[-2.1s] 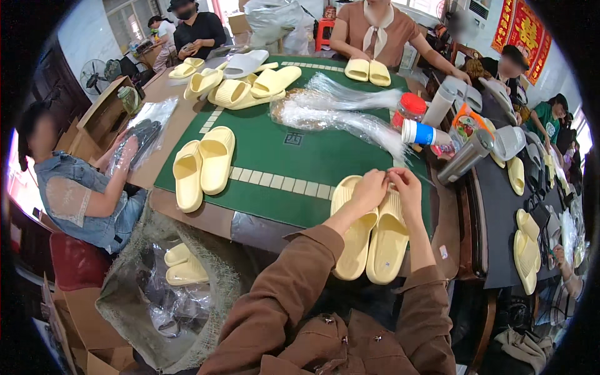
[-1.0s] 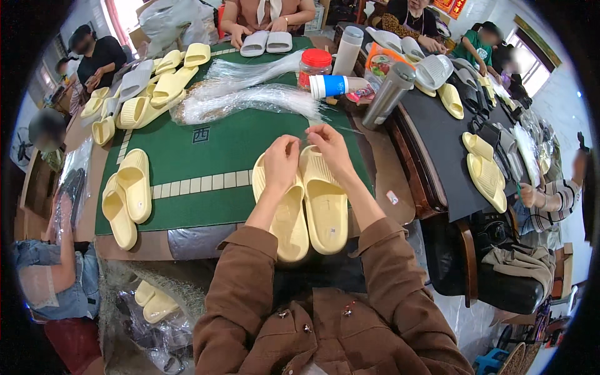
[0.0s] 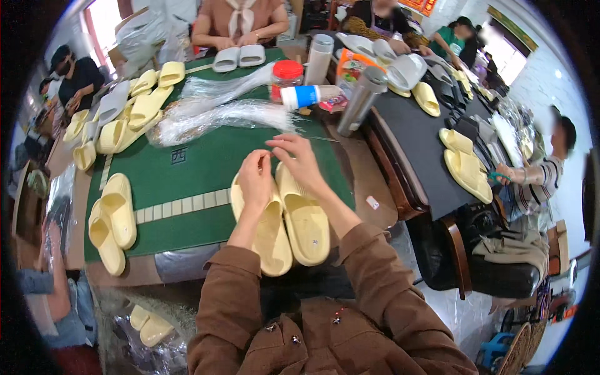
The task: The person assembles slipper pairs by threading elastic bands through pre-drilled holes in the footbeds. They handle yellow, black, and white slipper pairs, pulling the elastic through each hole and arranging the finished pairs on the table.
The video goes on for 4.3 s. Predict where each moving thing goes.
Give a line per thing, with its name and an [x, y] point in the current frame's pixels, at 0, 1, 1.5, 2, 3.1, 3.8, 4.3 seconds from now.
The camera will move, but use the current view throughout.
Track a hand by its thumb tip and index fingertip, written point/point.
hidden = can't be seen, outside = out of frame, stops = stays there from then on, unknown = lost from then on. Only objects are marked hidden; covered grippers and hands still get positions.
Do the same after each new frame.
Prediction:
yellow slipper (left foot): [265, 223] [254, 208] [121, 214] [118, 213] [118, 211] [117, 214] [130, 218]
yellow slipper (right foot): [304, 216] [300, 208] [143, 208] [140, 207] [140, 206] [140, 207] [151, 201]
yellow slipper (left foot): [468, 175] [468, 175] [468, 175] [468, 175] [471, 174] [451, 175] [454, 172]
left hand: [266, 156]/[267, 154] [286, 223]/[279, 198] [130, 221]/[128, 203] [128, 221]/[127, 205] [128, 219]/[127, 205] [127, 222]/[124, 212] [160, 224]/[148, 210]
right hand: [277, 151]/[273, 146] [492, 204]/[486, 201] [480, 205]/[474, 203] [472, 184]/[479, 180] [469, 181]/[475, 181] [447, 177]/[450, 178] [465, 165]/[472, 151]

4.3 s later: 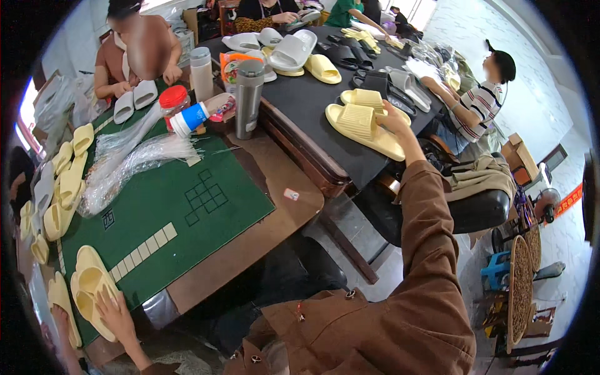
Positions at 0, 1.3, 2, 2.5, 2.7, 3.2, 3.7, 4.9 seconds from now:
yellow slipper (left foot): [90, 302] [77, 327] stops
yellow slipper (right foot): [98, 279] [80, 302] stops
yellow slipper (left foot): [364, 130] [186, 257] [178, 254] [169, 254] [169, 254] [169, 254] [169, 254] [173, 246]
yellow slipper (right foot): [372, 103] [227, 228] [214, 237] [199, 237] [199, 237] [199, 237] [199, 237] [202, 229]
thin clear elastic band: hidden hidden hidden hidden hidden [236, 264] [250, 296] hidden
left hand: [116, 296]/[102, 288] [214, 243]/[182, 223] [204, 245]/[198, 216] [195, 248]/[188, 219] [189, 238]/[181, 210] [225, 291]/[231, 279] [158, 348]/[201, 354] [214, 242]/[174, 224]
right hand: [375, 119]/[378, 102] [209, 187]/[209, 184] [309, 168]/[310, 170] [351, 207]/[339, 199] [297, 219]/[276, 224] [264, 197]/[244, 179] [286, 214]/[271, 204] [188, 224]/[188, 216]

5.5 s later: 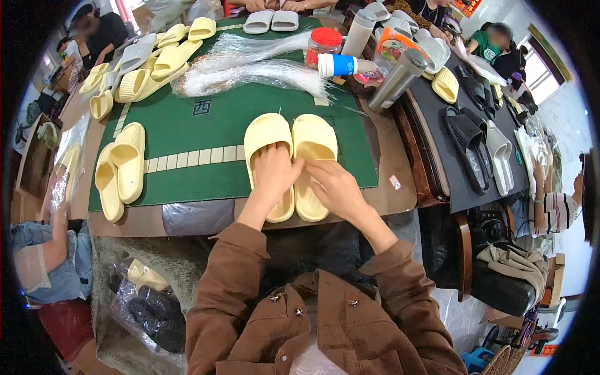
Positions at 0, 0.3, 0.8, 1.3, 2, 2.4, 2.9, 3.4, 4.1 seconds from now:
yellow slipper (left foot): [269, 165] [272, 173] [272, 175] [272, 175] [274, 182] stops
yellow slipper (right foot): [315, 166] [316, 176] [317, 181] stops
left hand: [299, 157]/[281, 146] [302, 164]/[288, 161] [304, 166]/[289, 163] [304, 167]/[288, 157] [289, 119]/[288, 119] stops
right hand: [314, 182]/[310, 166] [324, 157]/[319, 153] [297, 121]/[298, 121] [299, 113]/[296, 114] [303, 116]/[303, 111] [302, 115]/[301, 113] [303, 115]/[299, 111] [305, 113]/[299, 113] [297, 120]/[297, 119]

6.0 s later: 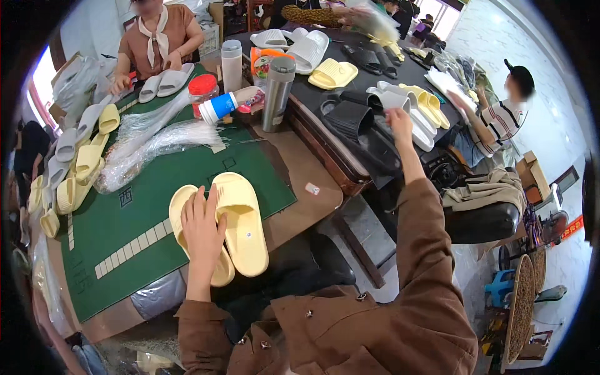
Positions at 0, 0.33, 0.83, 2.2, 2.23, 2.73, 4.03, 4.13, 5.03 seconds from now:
yellow slipper (left foot): [198, 234] [200, 234] [191, 234] [81, 288] [82, 288] [82, 295] stops
yellow slipper (right foot): [241, 222] [241, 223] [234, 224] [95, 269] [95, 270] [92, 276] stops
black slipper (left foot): [356, 128] [356, 128] [356, 128] [182, 232] [183, 232] [188, 241] stops
black slipper (right foot): [370, 114] [370, 114] [370, 114] [211, 210] [212, 210] [208, 216] stops
thin clear elastic band: hidden hidden hidden hidden hidden hidden [241, 128] [241, 126] [359, 73]
left hand: [221, 216]/[213, 188] [217, 213]/[211, 188] [241, 233]/[215, 204] [94, 283]/[87, 272] [94, 285]/[87, 275] [200, 206]/[191, 181] [219, 209]/[212, 184] [219, 208]/[212, 183] [212, 210]/[205, 191]
right hand: [390, 109]/[386, 112] [444, 154]/[440, 154] [407, 147]/[405, 141] [192, 207]/[205, 197] [187, 207]/[204, 197] [251, 139]/[248, 135] [262, 121]/[254, 121] [268, 113]/[258, 112] [332, 104]/[325, 105]

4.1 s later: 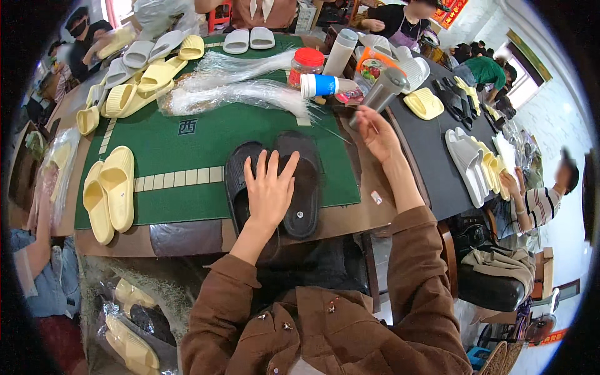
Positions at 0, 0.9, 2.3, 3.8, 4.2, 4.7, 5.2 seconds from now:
black slipper (left foot): [248, 197] [248, 197] [259, 197] [256, 208] [257, 208] [254, 206] [262, 213]
black slipper (right foot): [299, 184] [299, 184] [302, 184] [305, 200] stops
thin clear elastic band: [337, 112] [485, 128] hidden [264, 142] [265, 140] [270, 140] [277, 129]
left hand: [289, 178]/[296, 152] [292, 177]/[295, 156] [299, 210]/[268, 175] [289, 190]/[272, 199] [290, 191]/[274, 199] [285, 200]/[273, 190] [277, 133]/[277, 132]
right hand: [367, 113]/[357, 108] [456, 140]/[451, 138] [290, 175]/[295, 163] [298, 141]/[307, 140] [269, 130]/[268, 130] [283, 124]/[278, 127] [283, 129]/[281, 127]

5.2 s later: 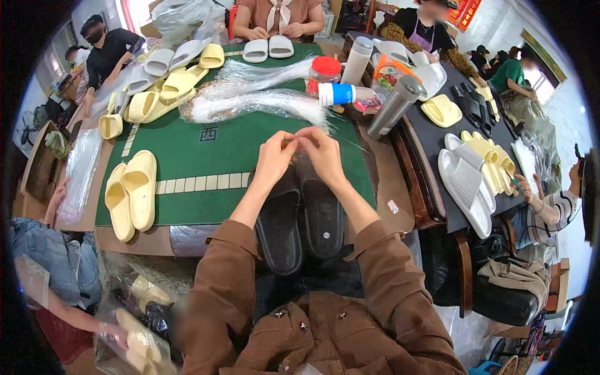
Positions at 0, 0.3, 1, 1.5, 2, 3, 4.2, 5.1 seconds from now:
black slipper (left foot): [277, 216] [277, 216] [277, 216] [277, 216] [277, 216] [277, 216] [270, 202] [147, 192]
black slipper (right foot): [322, 206] [322, 206] [322, 206] [322, 206] [322, 206] [322, 206] [326, 202] [177, 178]
white slipper (left foot): [464, 190] [464, 190] [464, 190] [464, 190] [464, 190] [464, 190] [459, 188] [319, 217]
white slipper (right foot): [471, 161] [471, 161] [471, 161] [471, 161] [471, 161] [471, 161] [471, 161] [354, 185]
left hand: [295, 141]/[295, 140] [291, 146]/[294, 144] [289, 147]/[289, 147] [288, 147]/[288, 148] [287, 148]/[286, 149] [289, 146]/[288, 145] [303, 231]/[301, 205] [158, 194]/[161, 175]
right hand: [301, 137]/[299, 135] [301, 140]/[299, 138] [297, 145]/[298, 143] [297, 147]/[298, 145] [297, 148]/[297, 145] [298, 146]/[300, 146] [480, 192]/[485, 184] [340, 197]/[345, 190]

